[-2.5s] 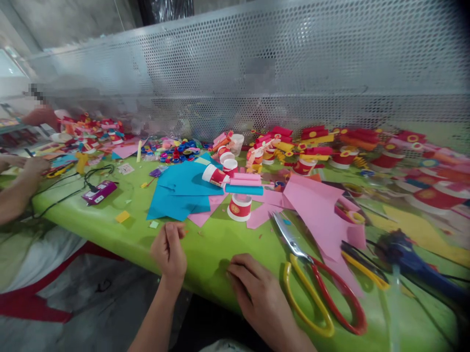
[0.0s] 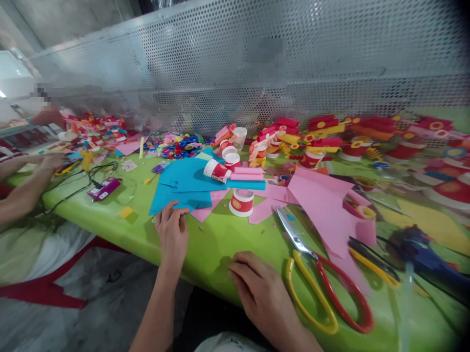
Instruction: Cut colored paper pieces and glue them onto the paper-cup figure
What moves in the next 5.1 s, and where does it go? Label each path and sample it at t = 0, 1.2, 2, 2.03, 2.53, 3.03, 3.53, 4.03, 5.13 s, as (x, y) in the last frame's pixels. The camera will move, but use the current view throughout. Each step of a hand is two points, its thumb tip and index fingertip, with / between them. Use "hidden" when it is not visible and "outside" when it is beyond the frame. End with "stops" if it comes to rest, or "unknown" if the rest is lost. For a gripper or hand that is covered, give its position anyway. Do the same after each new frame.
right hand: (235, 269)/(224, 270) (235, 269)/(224, 270) (233, 270)/(224, 269) (232, 269)/(224, 270) (232, 272)/(225, 275) (294, 292)/(283, 289) (321, 297)/(309, 294) (322, 291)/(305, 282) (349, 266)/(344, 256)

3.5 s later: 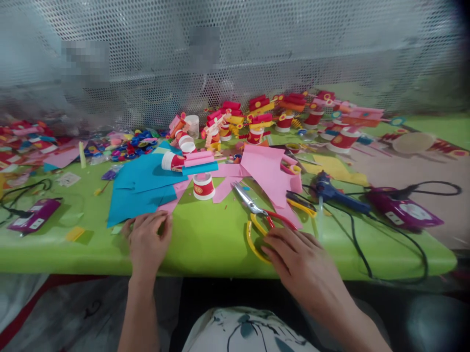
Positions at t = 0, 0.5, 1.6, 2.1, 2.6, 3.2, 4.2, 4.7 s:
scissors with red and yellow handles: (258, 215) (257, 213) (260, 215) (250, 213) (248, 209) (254, 231) stops
large pink paper sheet: (267, 171) (267, 171) (267, 171) (267, 171) (268, 171) (275, 171) (249, 189) (245, 189)
left hand: (168, 216)/(170, 219) (210, 214)/(212, 213) (267, 250)/(272, 243) (253, 243)/(258, 237) (247, 239)/(255, 231) (247, 237)/(255, 231) (233, 225)/(247, 215) (235, 218)/(228, 209)
right hand: (270, 241)/(264, 242) (271, 236)/(261, 234) (288, 212)/(286, 206) (285, 211)/(286, 211) (282, 200)/(283, 198) (290, 194)/(288, 196) (285, 217)/(270, 206) (267, 219)/(260, 215)

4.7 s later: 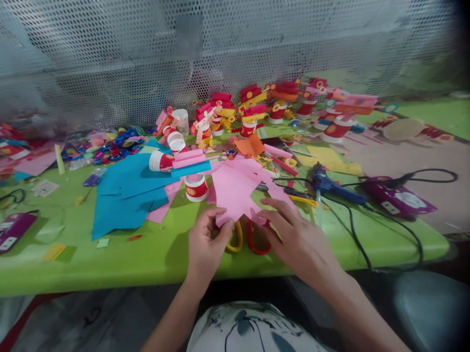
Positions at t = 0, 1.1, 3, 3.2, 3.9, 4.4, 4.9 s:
scissors with red and yellow handles: (250, 235) (250, 235) (241, 239) (252, 248) (278, 230) stops
large pink paper sheet: (241, 189) (246, 210) (230, 189) (234, 193) (242, 210) (247, 213) (250, 212)
pink paper strip: (223, 167) (223, 167) (223, 167) (223, 167) (223, 167) (229, 144) (223, 149)
left hand: (232, 221)/(224, 211) (238, 231)/(230, 207) (221, 216)/(213, 195) (220, 216)/(212, 198) (221, 221)/(216, 222) (229, 226)/(226, 226) (230, 229)/(227, 230)
right hand: (266, 218)/(258, 215) (254, 220)/(235, 213) (251, 234)/(251, 235) (265, 241)/(263, 245) (253, 166)/(249, 157) (239, 154)/(240, 152) unknown

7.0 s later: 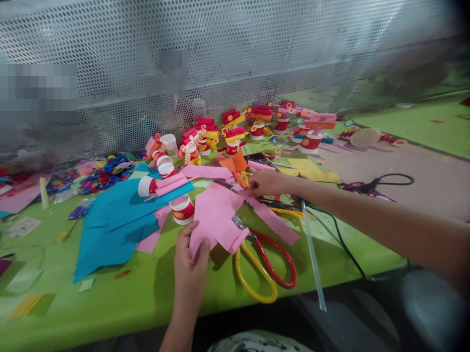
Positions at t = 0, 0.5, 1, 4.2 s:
scissors with red and yellow handles: (256, 250) (256, 250) (247, 249) (260, 281)
large pink paper sheet: hidden (217, 211) (217, 212) (227, 211)
right hand: (247, 196)/(248, 190) (262, 236)/(271, 243) (262, 268)/(263, 270) (302, 307)/(281, 272)

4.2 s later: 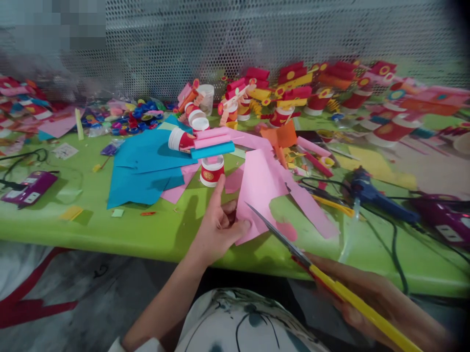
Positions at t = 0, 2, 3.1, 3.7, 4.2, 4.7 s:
scissors with red and yellow handles: (308, 266) (307, 230) (303, 202) (302, 200) (303, 217) (293, 223)
large pink paper sheet: (262, 186) (264, 173) stops
small pink paper cutout: hidden (245, 208) (268, 196) (265, 195) (243, 167) (278, 168)
left hand: (257, 220)/(221, 175) (249, 207)/(227, 180) (287, 201)/(259, 163) (274, 205)/(264, 210) (254, 172)/(246, 177) (288, 164)/(279, 182)
right hand: (332, 299)/(305, 259) (337, 253)/(289, 255) (281, 210)/(291, 187) (274, 208)/(284, 200) (306, 230)/(281, 199) (281, 246)/(276, 199)

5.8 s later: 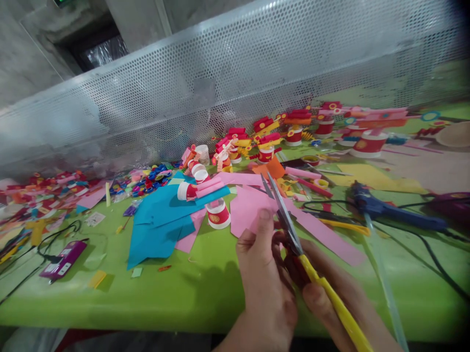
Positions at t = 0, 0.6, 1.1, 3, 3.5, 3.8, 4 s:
scissors with red and yellow handles: (300, 256) (311, 266) (320, 276) hidden (332, 303) (335, 309) (341, 314)
small pink paper cutout: (264, 207) (266, 215) (268, 220) (265, 231) (261, 239) (260, 240) (264, 243)
left hand: (268, 203)/(274, 221) (273, 211)/(271, 224) (273, 216)/(273, 226) (270, 228)/(273, 234) (269, 233)/(268, 233) (270, 236)/(265, 239) (269, 238)/(261, 237)
right hand: (297, 282)/(277, 234) (313, 297)/(289, 249) (324, 309)/(299, 260) unknown

